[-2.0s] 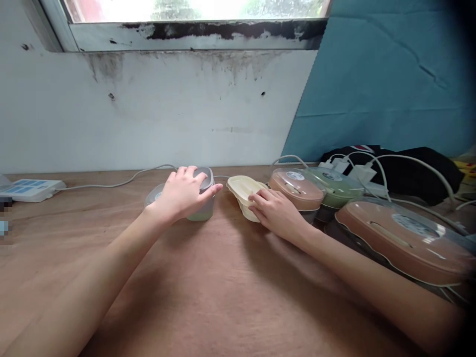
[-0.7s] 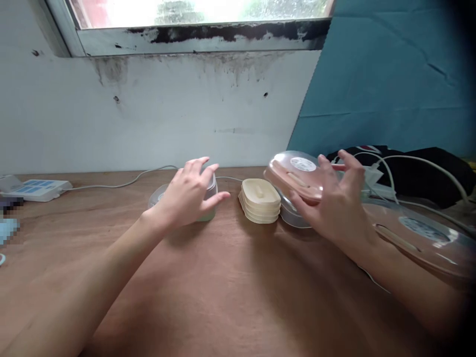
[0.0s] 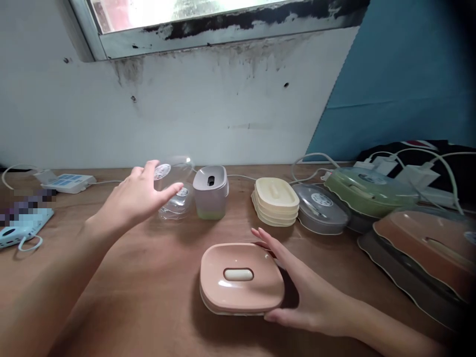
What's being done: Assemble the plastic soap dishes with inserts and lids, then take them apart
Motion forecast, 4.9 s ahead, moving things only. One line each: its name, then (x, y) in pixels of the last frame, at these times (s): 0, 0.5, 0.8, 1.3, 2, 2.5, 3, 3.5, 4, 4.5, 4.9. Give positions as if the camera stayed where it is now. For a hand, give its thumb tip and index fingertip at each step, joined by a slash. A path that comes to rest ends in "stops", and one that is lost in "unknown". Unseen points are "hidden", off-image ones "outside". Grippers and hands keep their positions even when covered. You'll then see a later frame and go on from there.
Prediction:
clear soap dish lid with sticker: (173, 175) (179, 191) (180, 193) (174, 189) (180, 191) (168, 188) (173, 191) (179, 191) (175, 191) stops
pink slotted soap dish insert: (241, 277) (243, 276) (242, 277) (242, 277) (242, 276) (241, 276) (240, 276) (243, 272) (267, 242) (253, 233) (240, 216)
left hand: (183, 188)/(163, 169) (192, 204)/(174, 188) (192, 208)/(175, 190) (184, 202)/(166, 188) (187, 212)/(185, 186) (179, 193)/(162, 180) (186, 204)/(171, 183) (193, 205)/(172, 178) (241, 247)/(254, 229) (229, 224)/(235, 217) (230, 261)/(226, 240)
right hand: (269, 313)/(261, 231) (268, 311)/(259, 234) (266, 309)/(258, 234) (266, 310)/(258, 235) (267, 310)/(259, 236) (267, 309)/(259, 236) (267, 312)/(250, 241) (271, 312)/(246, 275) (272, 283)/(269, 257) (258, 262)/(255, 246) (239, 235)/(243, 227)

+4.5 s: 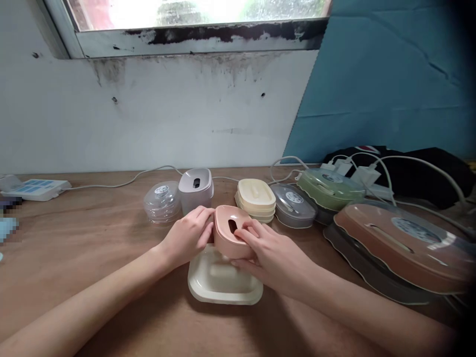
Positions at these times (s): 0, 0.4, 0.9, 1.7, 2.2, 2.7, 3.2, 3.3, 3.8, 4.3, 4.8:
pink slotted soap dish insert: (234, 231) (222, 216) (221, 205) stops
cream soap dish base: (225, 278) (224, 271) (229, 270) (255, 187) stops
clear soap dish lid with sticker: (293, 199) (293, 199) (293, 199) (294, 199) (294, 199) (304, 249) (239, 269) (217, 238) (156, 187) (156, 192) (156, 192)
gray slotted soap dish insert: (294, 208) (294, 208) (294, 208) (294, 208) (289, 210) (298, 259) (233, 281) (223, 274) (224, 270) (227, 258) (237, 247)
cream soap dish base: hidden hidden hidden hidden hidden (298, 253) (223, 277) (221, 271) (222, 269) (214, 278) (214, 278)
left hand: (212, 224)/(218, 217) (213, 259)/(210, 240) (207, 295)/(232, 250) (221, 250)/(229, 231) (225, 249)/(227, 223) (226, 249)/(230, 225) (223, 320)/(239, 238) (205, 272)/(214, 211) (169, 193)/(150, 184) (181, 201)/(164, 171) (216, 240)/(225, 235)
right hand: (239, 258)/(236, 243) (222, 234)/(226, 226) (241, 293)/(219, 236) (269, 189)/(264, 185) (278, 190)/(281, 183) (299, 267)/(302, 241) (254, 312)/(245, 226) (248, 308)/(243, 221) (247, 307)/(226, 255) (245, 291)/(234, 263) (260, 281)/(243, 257)

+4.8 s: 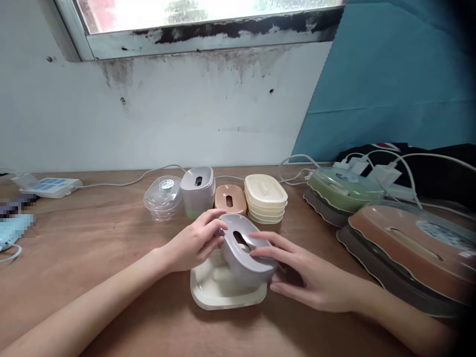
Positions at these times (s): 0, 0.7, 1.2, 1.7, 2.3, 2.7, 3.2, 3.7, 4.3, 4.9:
gray slotted soap dish insert: (245, 248) (233, 215) (227, 190) (227, 191) (227, 191) (228, 192) (227, 190) (231, 186) (230, 189) (231, 191)
cream soap dish base: (225, 284) (225, 284) (225, 284) (225, 284) (225, 284) (225, 284) (224, 278) (273, 297) (314, 235) (303, 211)
left hand: (222, 240)/(232, 235) (202, 230)/(213, 216) (207, 233)/(216, 219) (209, 236)/(218, 222) (211, 238)/(221, 224) (212, 238)/(221, 224) (227, 301)/(236, 245) (249, 223)/(251, 198) (245, 211)/(245, 193) (244, 224)/(250, 200)
right hand: (268, 283)/(251, 258) (253, 246)/(234, 229) (241, 206)/(229, 197) (243, 207)/(228, 198) (245, 208)/(229, 202) (242, 208)/(227, 202) (231, 254)/(217, 221) (300, 341)/(271, 289) (305, 253)/(316, 241) (308, 228)/(316, 207)

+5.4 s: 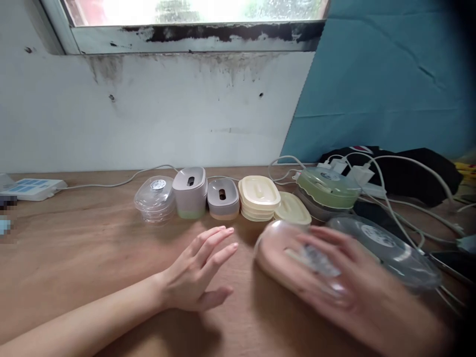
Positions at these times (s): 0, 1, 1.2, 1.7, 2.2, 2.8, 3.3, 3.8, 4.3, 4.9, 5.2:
clear soap dish lid with sticker: (306, 260) (144, 205) (139, 265) (147, 257) stops
pink slotted soap dish insert: (301, 269) (233, 260) (230, 258) (235, 261) (234, 264) (246, 184) (220, 191) stops
cream soap dish base: hidden (228, 258) (224, 256) (232, 259) (230, 256) (231, 282) (224, 276) (260, 249) (291, 205) stops
clear soap dish lid with sticker: (385, 245) (385, 245) (385, 245) (385, 245) (385, 245) (385, 245) (385, 245) (385, 245) (385, 245) (353, 249) (272, 291)
gray slotted soap dish insert: (382, 255) (382, 255) (382, 255) (382, 255) (382, 255) (382, 255) (382, 255) (382, 255) (382, 255) (348, 260) (268, 307)
left hand: (231, 289)/(241, 245) (150, 222)/(135, 197) (144, 279)/(130, 253) (217, 294)/(221, 231) (224, 283)/(240, 236) (228, 289)/(237, 254) (235, 289)/(226, 250) (224, 267)/(223, 234) (228, 281)/(235, 246) (233, 293)/(242, 262) (254, 335)/(256, 245)
right hand: (310, 286)/(301, 241) (248, 289)/(231, 259) (244, 284)/(229, 258) (242, 286)/(234, 264) (270, 298)/(241, 273) (242, 209)/(236, 190) (231, 214)/(224, 200) (284, 275)/(267, 236) (278, 213)/(287, 204) (345, 262)/(342, 228) (289, 347)/(264, 292)

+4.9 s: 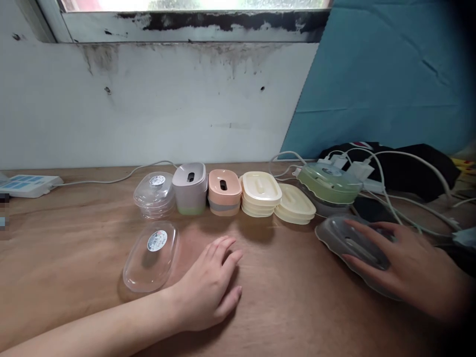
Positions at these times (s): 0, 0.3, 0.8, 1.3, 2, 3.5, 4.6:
clear soap dish lid with sticker: (358, 244) (281, 286) (196, 236) (157, 251) stops
gray slotted soap dish insert: (356, 255) (282, 306) (248, 264) (253, 272) (270, 234) (221, 179) (221, 179)
cream soap dish base: hidden (273, 291) (244, 262) (246, 269) (247, 277) (300, 187) (289, 193)
left hand: (235, 288)/(244, 257) (257, 328)/(259, 241) (201, 262)/(200, 224) (177, 265)/(162, 230) (227, 268)/(225, 227) (233, 283)/(237, 241) (234, 288)/(240, 243)
right hand: (347, 256)/(343, 223) (292, 339)/(269, 287) (265, 294)/(249, 237) (267, 303)/(246, 269) (300, 271)/(278, 243) (289, 193)/(306, 186) (318, 178)/(341, 166)

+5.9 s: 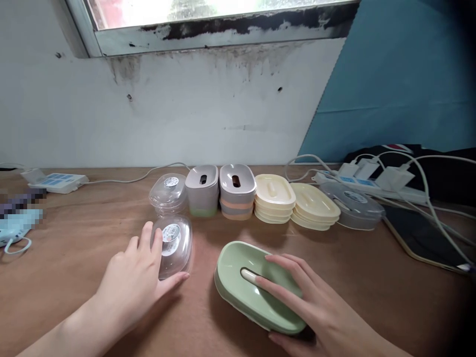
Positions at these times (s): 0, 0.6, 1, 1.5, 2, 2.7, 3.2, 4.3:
green slotted soap dish insert: (259, 286) (263, 172) (233, 166) (234, 173) (201, 169) (202, 173) stops
cream soap dish base: (253, 279) (267, 293) (270, 288) (269, 288) (270, 287) (269, 296) (318, 192) (315, 198)
left hand: (177, 262)/(159, 232) (260, 314)/(267, 279) (263, 316)/(262, 284) (263, 316)/(263, 284) (264, 315)/(262, 283) (243, 290)/(254, 275) (226, 279)/(251, 250) (230, 285)/(254, 255)
right hand: (278, 325)/(254, 280) (254, 196)/(266, 190) (221, 178)/(240, 174) (234, 194)/(238, 183) (195, 188)/(204, 175) (282, 338)/(253, 281) (318, 203)/(324, 188) (352, 196)/(367, 185)

